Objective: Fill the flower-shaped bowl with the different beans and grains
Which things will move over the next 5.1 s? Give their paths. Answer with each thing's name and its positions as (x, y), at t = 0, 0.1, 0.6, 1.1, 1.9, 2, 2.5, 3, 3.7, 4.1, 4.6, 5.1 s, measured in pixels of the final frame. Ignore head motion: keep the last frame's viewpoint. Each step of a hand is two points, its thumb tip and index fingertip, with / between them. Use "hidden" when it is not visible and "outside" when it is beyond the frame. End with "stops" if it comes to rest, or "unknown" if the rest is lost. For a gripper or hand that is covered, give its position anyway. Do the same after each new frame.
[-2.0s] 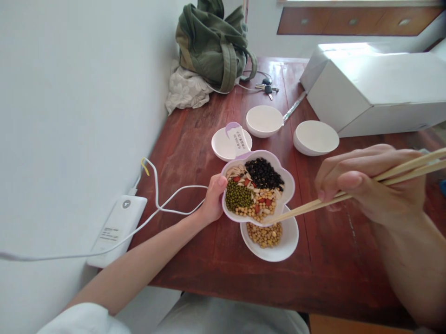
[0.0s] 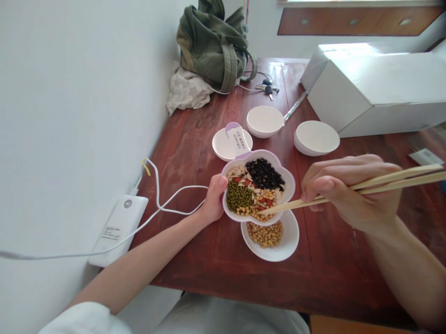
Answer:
flower-shaped bowl of mixed beans: (259, 187) (259, 188) (258, 188) (259, 188) (258, 187) (258, 187) (258, 188) (253, 185) (244, 175) (240, 180) (238, 179) (243, 183)
pair of wooden chopsticks: (359, 190) (357, 189) (362, 195) (358, 200) (364, 194) (361, 195) (360, 198) (360, 169) (332, 209) (334, 212) (335, 192) (397, 164)
white bowl of soybeans: (270, 235) (270, 235) (270, 235) (270, 235) (270, 235) (270, 235) (270, 235) (270, 235) (270, 235) (270, 235) (301, 202) (365, 184)
left hand: (223, 176)/(247, 176) (223, 176)/(247, 178) (222, 177)/(247, 169) (221, 176)/(247, 169) (223, 176)/(247, 170) (222, 176)/(247, 168) (223, 176)/(246, 174) (223, 171)/(245, 173) (218, 164)/(236, 162) (212, 159)/(235, 159) (209, 159)/(231, 160) (216, 160)/(239, 158)
right hand: (310, 180)/(314, 209) (309, 179)/(312, 207) (327, 182)/(327, 209) (305, 196)/(316, 214) (350, 191)/(340, 209) (333, 193)/(331, 211) (318, 199)/(323, 214) outside/(399, 163) (342, 153)/(343, 190) (301, 187)/(292, 192) (313, 193)/(316, 196) (371, 161)/(378, 166)

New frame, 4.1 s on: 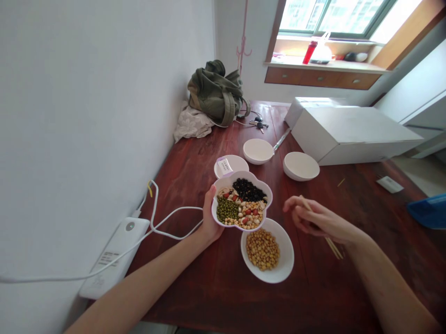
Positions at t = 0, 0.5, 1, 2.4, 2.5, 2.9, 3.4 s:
flower-shaped bowl of mixed beans: (242, 201) (239, 201) (244, 204) (242, 210) (242, 211) (242, 210) (248, 229)
pair of wooden chopsticks: (323, 231) (323, 213) (368, 189) (313, 198) (295, 207) (297, 193) (290, 207)
white bowl of soybeans: (268, 250) (294, 220) (345, 206) (344, 202) stops
left hand: (218, 183)/(236, 183) (215, 182)/(233, 184) (221, 183)/(240, 182) (220, 182)/(244, 184) (220, 182)/(245, 185) (223, 180)/(245, 183) (235, 187)/(255, 195)
right hand: (293, 208)/(287, 213) (304, 214)/(308, 217) (348, 186)/(356, 190) (289, 209)/(285, 204) (283, 209)/(284, 209) (277, 197)/(280, 210) (256, 198)/(272, 208)

